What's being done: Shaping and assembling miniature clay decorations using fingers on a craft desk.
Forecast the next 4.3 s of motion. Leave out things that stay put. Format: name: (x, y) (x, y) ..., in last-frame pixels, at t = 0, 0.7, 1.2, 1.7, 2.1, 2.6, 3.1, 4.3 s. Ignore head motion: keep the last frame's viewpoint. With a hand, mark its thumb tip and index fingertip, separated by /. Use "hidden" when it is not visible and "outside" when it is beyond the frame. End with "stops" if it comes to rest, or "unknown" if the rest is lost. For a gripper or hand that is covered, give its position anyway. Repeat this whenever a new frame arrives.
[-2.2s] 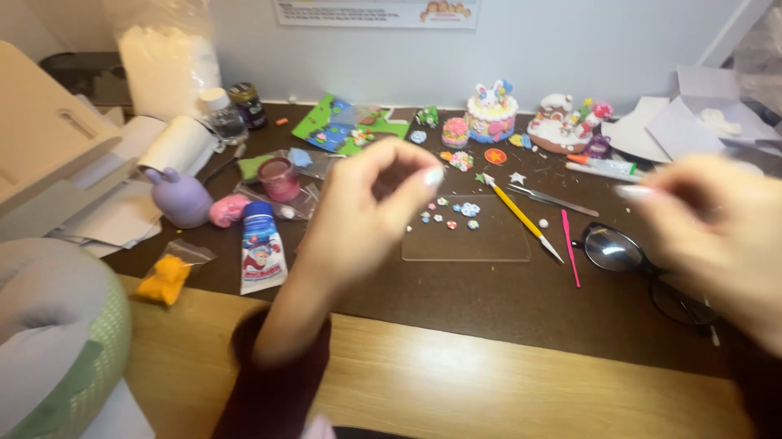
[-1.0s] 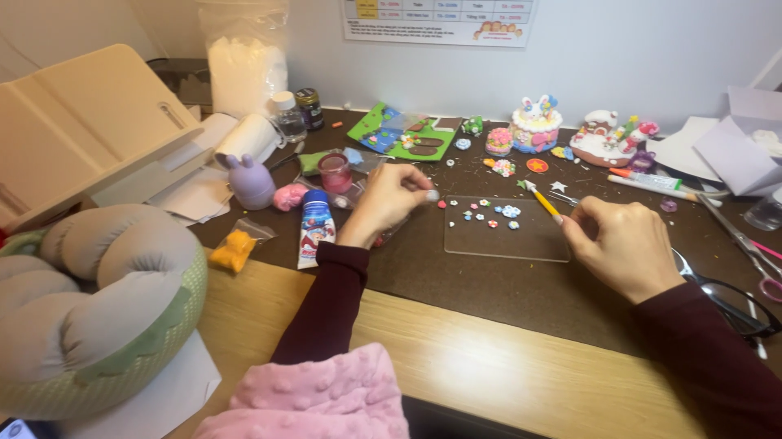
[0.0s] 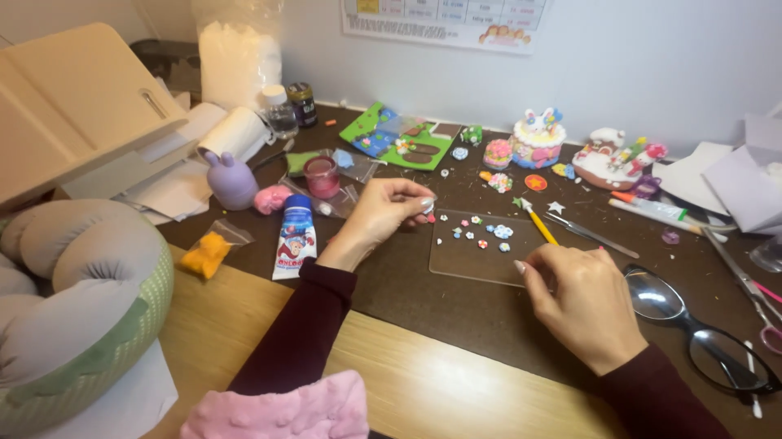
small blue and white clay flower: (428, 205) (425, 216) (425, 218) (428, 205) (420, 202) (421, 201) (413, 208) (411, 206)
yellow craft knife: (542, 228) (542, 228) (542, 228) (542, 228) (542, 228) (542, 228) (552, 216) (587, 238)
left hand: (432, 202)/(435, 198) (426, 209)/(431, 204) (425, 211)/(430, 206) (426, 202)/(430, 194) (417, 200)/(424, 189) (421, 201)/(424, 188) (411, 205)/(421, 196) (409, 206)/(418, 198)
right hand: (524, 268)/(534, 275) (562, 249)/(562, 248) (575, 232)/(590, 250) (550, 249)/(562, 265) (550, 252)/(557, 261) (553, 251)/(555, 244) (552, 260)/(557, 237) (594, 266)/(594, 264)

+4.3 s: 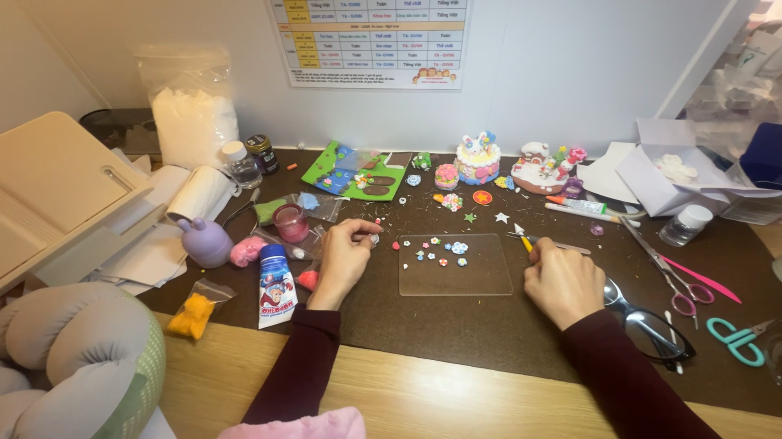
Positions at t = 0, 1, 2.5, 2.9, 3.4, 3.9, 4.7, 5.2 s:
small pink jar: (291, 223) (291, 223) (271, 180) stops
zip bag of green clay: (269, 210) (269, 210) (269, 210) (269, 210) (269, 210) (284, 208) (433, 259) (448, 272)
left hand: (373, 240)/(380, 231) (374, 237)/(379, 233) (275, 181)/(251, 159) (299, 231)/(287, 224) (317, 251)/(320, 240) (278, 210)/(282, 191) (432, 276)/(434, 231) (450, 293)/(457, 248)
right hand: (537, 269)/(537, 266) (515, 265)/(517, 259) (503, 265)/(508, 262) (495, 261)/(521, 280) (492, 266)/(508, 281) (491, 270)/(505, 281) (488, 259)/(479, 261) (481, 269)/(485, 286)

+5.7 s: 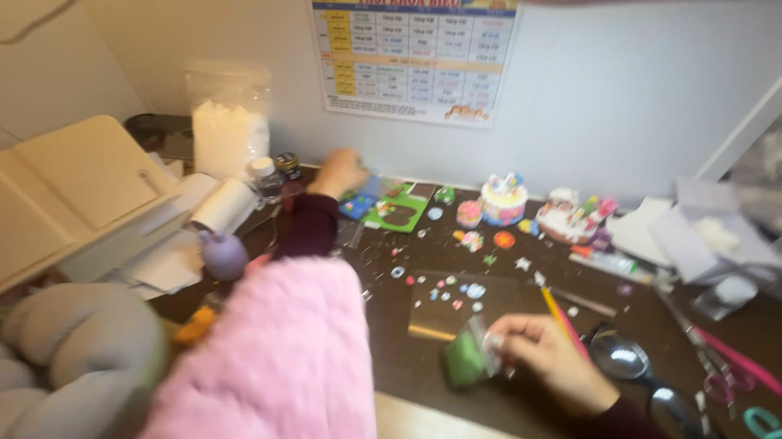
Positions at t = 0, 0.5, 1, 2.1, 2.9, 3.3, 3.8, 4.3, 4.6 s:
zip bag of green clay: (468, 357) (469, 359) (471, 354) (469, 338) (462, 336) (460, 334) (459, 327) stops
left hand: (367, 178)/(361, 175) (321, 168)/(321, 170) (525, 153)/(518, 149) (467, 296)/(462, 324) (466, 304)/(463, 317) (464, 304)/(460, 310) (462, 303)/(457, 305) (470, 304)/(457, 299) (456, 312)/(455, 292)
right hand: (492, 340)/(491, 352) (485, 355)/(487, 364) (480, 345)/(481, 357) (472, 310)/(469, 314) (459, 317)/(464, 316) (467, 316)/(469, 297) (470, 313)/(468, 290) (466, 317)/(469, 292) (467, 321)/(469, 295)

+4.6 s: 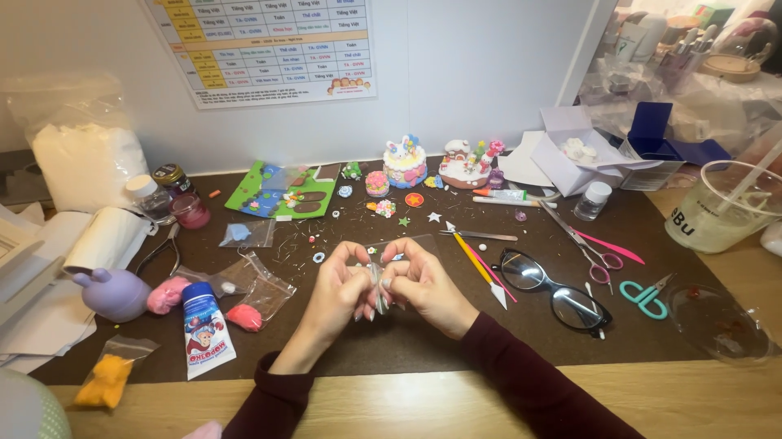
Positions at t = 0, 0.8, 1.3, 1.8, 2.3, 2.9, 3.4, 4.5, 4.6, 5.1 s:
zip bag of green clay: (379, 290) (383, 287) (381, 269) (378, 277) (382, 284) (359, 266) (364, 267) (368, 273) (366, 269) (372, 280)
small piece of green clay: hidden hidden hidden hidden hidden (414, 262) (419, 281) hidden hidden hidden
left hand: (373, 279)/(369, 260) (374, 269)/(365, 250) (390, 295)/(378, 233) (378, 298)/(374, 260) (381, 304)/(379, 265) (363, 287)/(351, 254) (373, 285)/(350, 258) (359, 293)/(358, 260) (370, 289)/(357, 252) (358, 246)/(367, 249)
right hand: (384, 283)/(382, 259) (379, 265)/(390, 286) (397, 266)/(402, 252) (393, 283)/(386, 282) (392, 294)/(395, 295) (421, 263)/(412, 260) (408, 266)/(403, 260) (362, 296)/(350, 293) (370, 284)/(361, 280) (384, 269)/(385, 256)

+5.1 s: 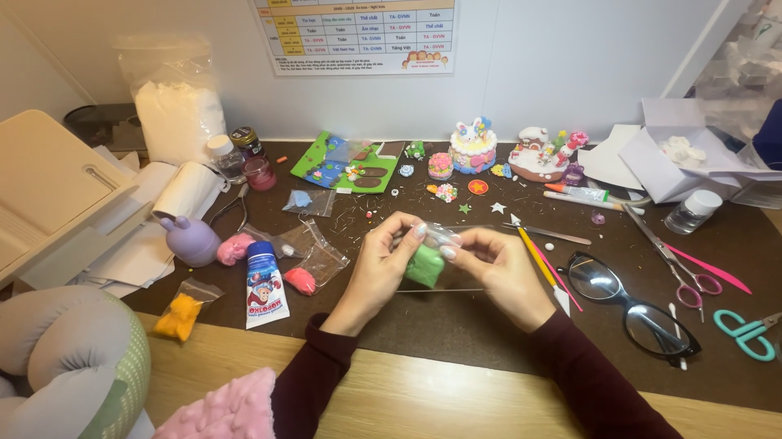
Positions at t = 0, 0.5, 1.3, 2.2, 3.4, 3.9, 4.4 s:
zip bag of green clay: (426, 262) (428, 272) (428, 275) (424, 282) (306, 243) stops
left hand: (420, 226)/(428, 230) (432, 238)/(434, 240) (437, 244)/(439, 243) (436, 248)/(436, 250) (456, 250)/(464, 258) (441, 255)/(432, 254) (451, 241)/(461, 240)
right hand: (444, 253)/(446, 240) (443, 252)/(439, 252) (445, 251)/(442, 249) (447, 256)/(455, 274) (455, 257)/(451, 227) unknown

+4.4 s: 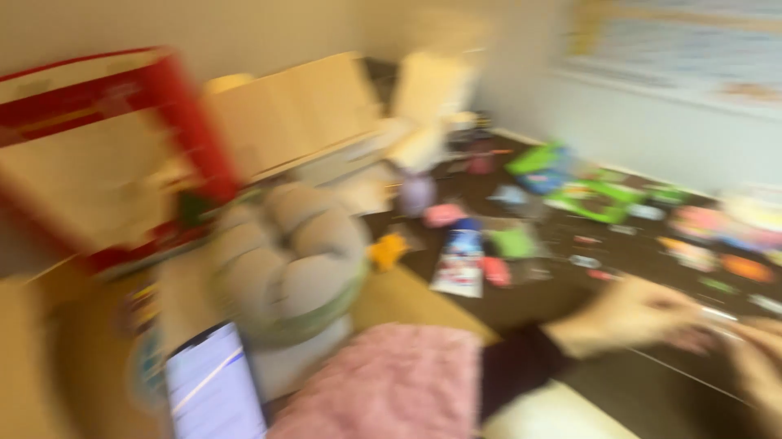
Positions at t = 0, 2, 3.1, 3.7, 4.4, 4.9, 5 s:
small piece of green clay: hidden (687, 335) (739, 319) (722, 311) (744, 322) (746, 310) (746, 310)
right hand: (707, 335)/(700, 324) (697, 341)/(697, 341) (754, 319)/(745, 329) (721, 325)/(729, 313) (768, 325)/(776, 314) (753, 319)/(748, 302) (748, 320)/(747, 299)

